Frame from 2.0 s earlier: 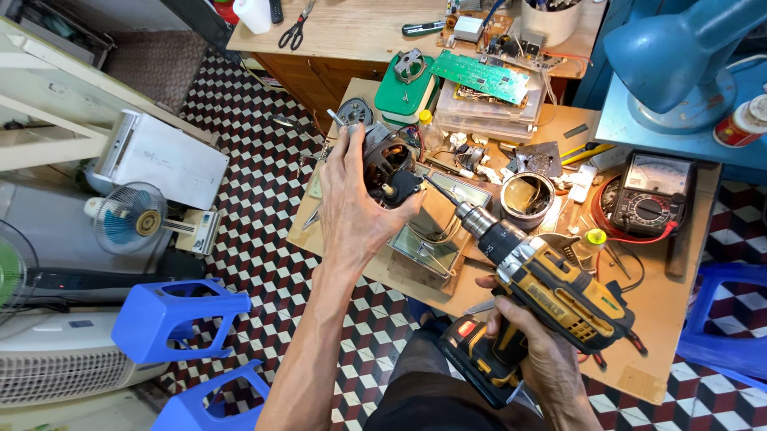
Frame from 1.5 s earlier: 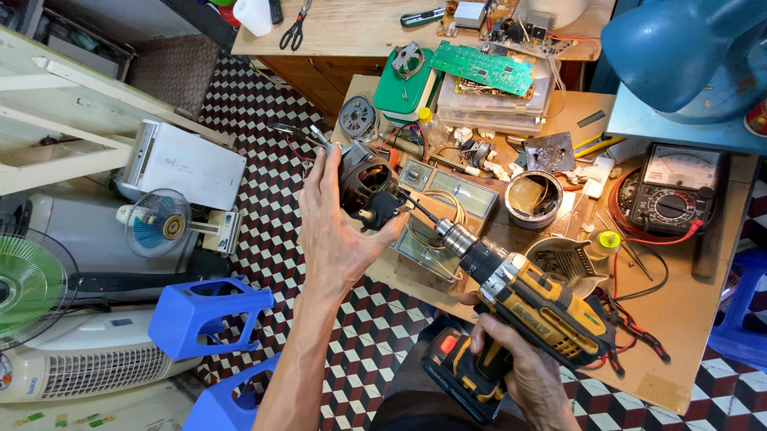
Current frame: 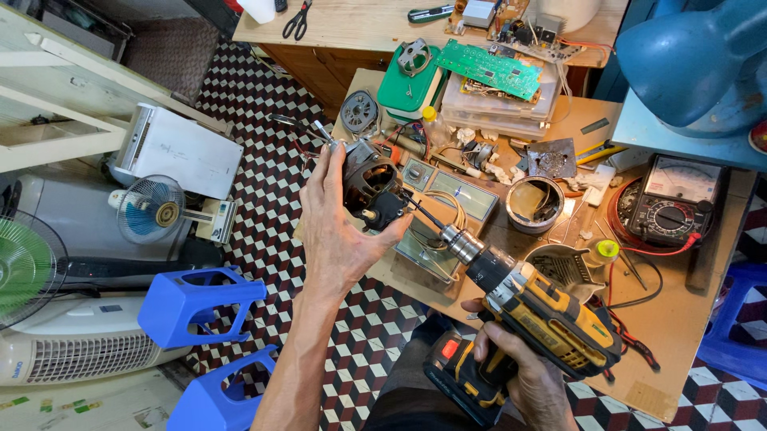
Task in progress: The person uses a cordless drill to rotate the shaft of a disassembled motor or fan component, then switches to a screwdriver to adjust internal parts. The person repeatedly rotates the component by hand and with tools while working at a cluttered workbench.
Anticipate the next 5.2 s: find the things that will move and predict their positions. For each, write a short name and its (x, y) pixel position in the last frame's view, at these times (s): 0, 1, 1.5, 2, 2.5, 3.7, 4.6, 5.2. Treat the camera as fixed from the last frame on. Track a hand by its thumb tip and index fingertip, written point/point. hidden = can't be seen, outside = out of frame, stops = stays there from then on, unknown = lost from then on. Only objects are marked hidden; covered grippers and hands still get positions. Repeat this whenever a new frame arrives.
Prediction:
yellow and black cordless drill: (536, 311) (533, 318) (538, 313) (538, 312) (562, 320) outside outside (493, 420)
grey fan motor with shaft: (367, 180) (367, 180) (366, 184) (366, 180) (356, 180) (393, 171) (398, 165) (390, 172)
left hand: (412, 222)/(338, 147) (409, 222)/(336, 148) (408, 223)/(338, 153) (408, 221)/(338, 150) (401, 234)/(320, 162) (319, 130)/(338, 121) (329, 119)/(345, 120) (316, 136)/(341, 123)
right hand: (496, 325)/(486, 298) (485, 326)/(473, 308) (491, 326)/(483, 304) (486, 320)/(485, 313) (511, 330)/(506, 300) (465, 428)/(494, 388) (450, 429)/(467, 382) (454, 424)/(464, 377)

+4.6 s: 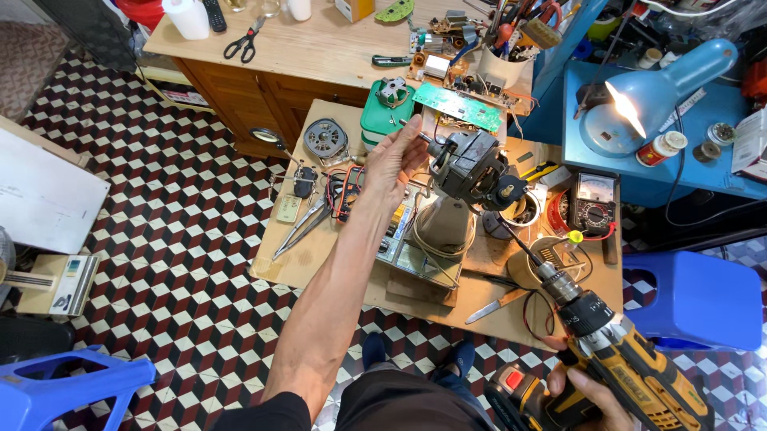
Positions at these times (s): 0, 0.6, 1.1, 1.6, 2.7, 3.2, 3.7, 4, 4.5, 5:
yellow and black cordless drill: (617, 359) (665, 366) (724, 352) (719, 340) (711, 319) (710, 318) (715, 317) (710, 314) (711, 310) (703, 310)
grey fan motor with shaft: (470, 165) (469, 169) (486, 173) (483, 172) (480, 169) (480, 169) (482, 168) (481, 169) (482, 167) (471, 167)
left hand: (418, 120)/(416, 126) (414, 132)/(421, 127) (459, 215)/(441, 192) (500, 224)/(458, 188) (495, 217)/(454, 182) (495, 215)/(454, 180) (497, 218)/(454, 179) (496, 216)/(454, 179) (496, 218)/(449, 178) (471, 162)/(438, 144)
right hand: (574, 370)/(566, 332) (585, 358)/(570, 324) (590, 342)/(579, 309) (586, 330)/(573, 299) (586, 324)/(571, 293) (585, 325)/(570, 297) (588, 322)/(572, 291) (585, 323)/(570, 292) (589, 315)/(569, 286) (584, 314)/(569, 285)

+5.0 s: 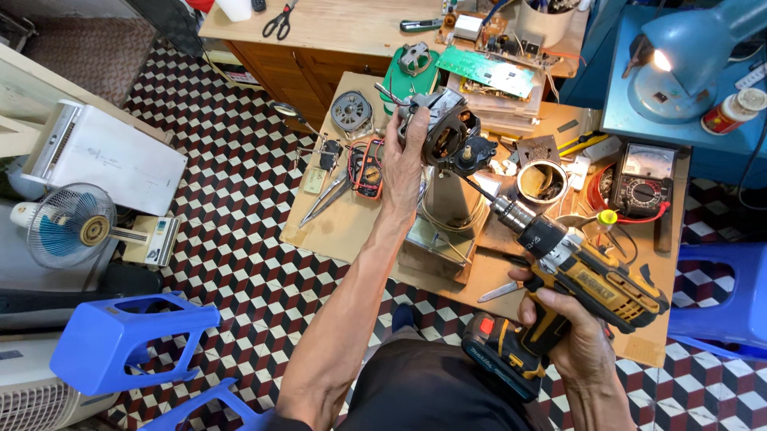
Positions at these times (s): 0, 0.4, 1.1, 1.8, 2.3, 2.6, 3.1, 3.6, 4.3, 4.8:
yellow and black cordless drill: (578, 275) (583, 274) (590, 276) (692, 366) (627, 309) (632, 314) (588, 292) stops
grey fan motor with shaft: (440, 128) (443, 126) (434, 123) (416, 130) (427, 144) (438, 150) (430, 150) (424, 141) (430, 129) (430, 132)
left hand: (419, 120)/(408, 105) (421, 123)/(406, 106) (408, 117)/(402, 99) (378, 95)/(387, 91) (376, 96)/(380, 106) (384, 103)/(389, 106) (356, 103)/(372, 87) (374, 103)/(365, 108) (377, 96)/(367, 105) (384, 89)/(377, 96)
right hand: (546, 292)/(537, 260) (545, 287)/(539, 265) (544, 294)/(538, 263) (671, 352)/(666, 339) (622, 298)/(604, 292) (600, 299)/(589, 298) (647, 314)/(651, 312) (438, 168)/(477, 144) (392, 156)/(437, 89) (396, 162)/(447, 92)

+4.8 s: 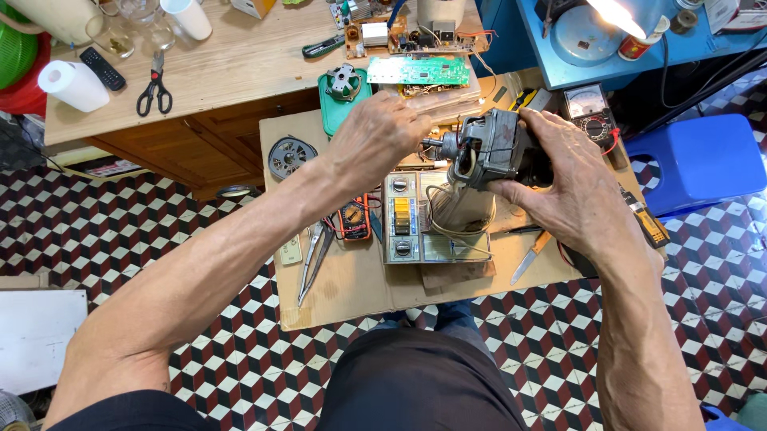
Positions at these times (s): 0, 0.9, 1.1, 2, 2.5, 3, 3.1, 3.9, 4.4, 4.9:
yellow and black cordless drill: (645, 225) (645, 225) (645, 225) (645, 225) (645, 225) (673, 217) (682, 222) outside outside outside
grey fan motor with shaft: (491, 150) (496, 153) (500, 152) (485, 141) (482, 149) (453, 151) (452, 155) (430, 156) (441, 159) (467, 149)
left hand: (412, 125)/(407, 134) (402, 147)/(399, 144) (409, 140)/(400, 134) (409, 114)/(392, 155) (405, 134)/(412, 124) (389, 128)/(396, 139) (393, 125)/(398, 140) (377, 133)/(374, 134) (394, 130)/(381, 133) (495, 135)/(408, 147)
right hand: (495, 191)/(527, 109) (597, 179)/(582, 171) (589, 183)/(574, 175) (642, 265)/(617, 260) (620, 230)/(609, 239) (595, 225)/(601, 226) (604, 227)/(608, 227) (689, 220)/(652, 207) (641, 203)/(601, 198) (622, 198)/(598, 192)

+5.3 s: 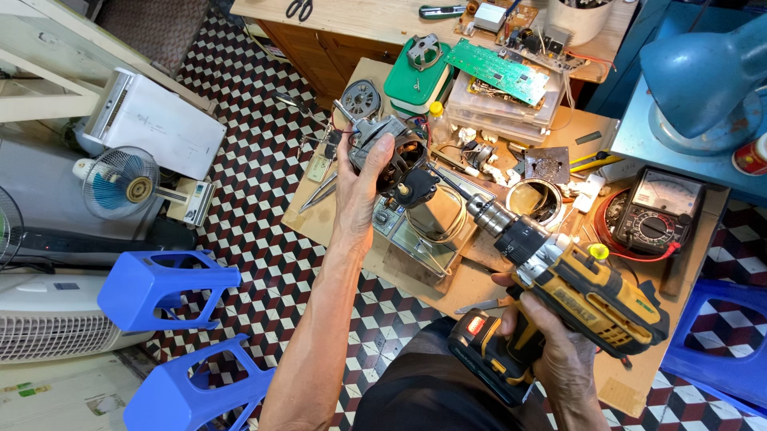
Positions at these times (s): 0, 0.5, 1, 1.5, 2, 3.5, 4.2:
yellow and black cordless drill: (572, 293) (550, 289) (541, 289) (541, 294) (541, 290) (545, 291) (584, 281)
right hand: (529, 295)/(519, 273) (522, 295)/(515, 273) (525, 297)/(516, 271) (524, 299)/(518, 273) (525, 298)/(516, 272) (516, 293)/(510, 287) (518, 301)/(506, 277)

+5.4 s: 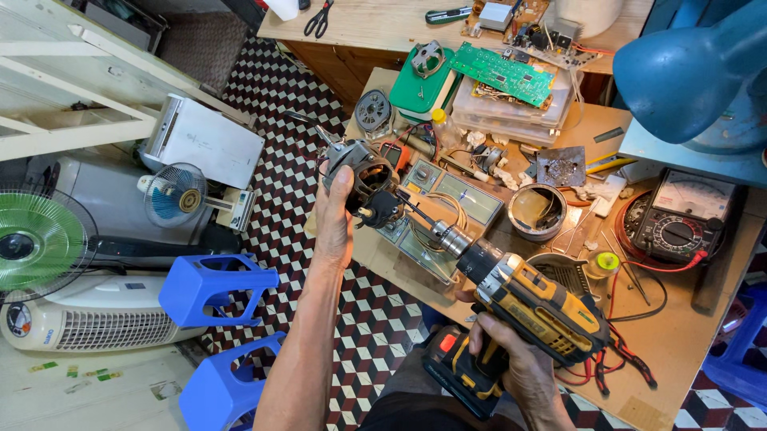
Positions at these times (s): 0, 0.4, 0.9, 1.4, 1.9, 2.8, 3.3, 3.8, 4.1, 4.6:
yellow and black cordless drill: (524, 305) (529, 305) (531, 303) (534, 307) (530, 307) (526, 310) (540, 352) (487, 362) stops
left hand: (343, 175)/(348, 154) (345, 176)/(346, 156) (344, 179)/(345, 154) (347, 179)/(347, 154) (346, 179)/(347, 155) (350, 177)/(346, 152) (350, 172)/(340, 146) (341, 188)/(355, 141) (338, 192)/(354, 141) (336, 198)/(353, 142)
right hand: (486, 316)/(475, 294) (492, 316)/(482, 292) (493, 316)/(484, 290) (494, 319)/(479, 295) (493, 320)/(485, 293) (496, 317)/(487, 299) (498, 358)/(485, 335) (446, 361)/(444, 333) (446, 365)/(441, 337) (448, 370)/(455, 337)

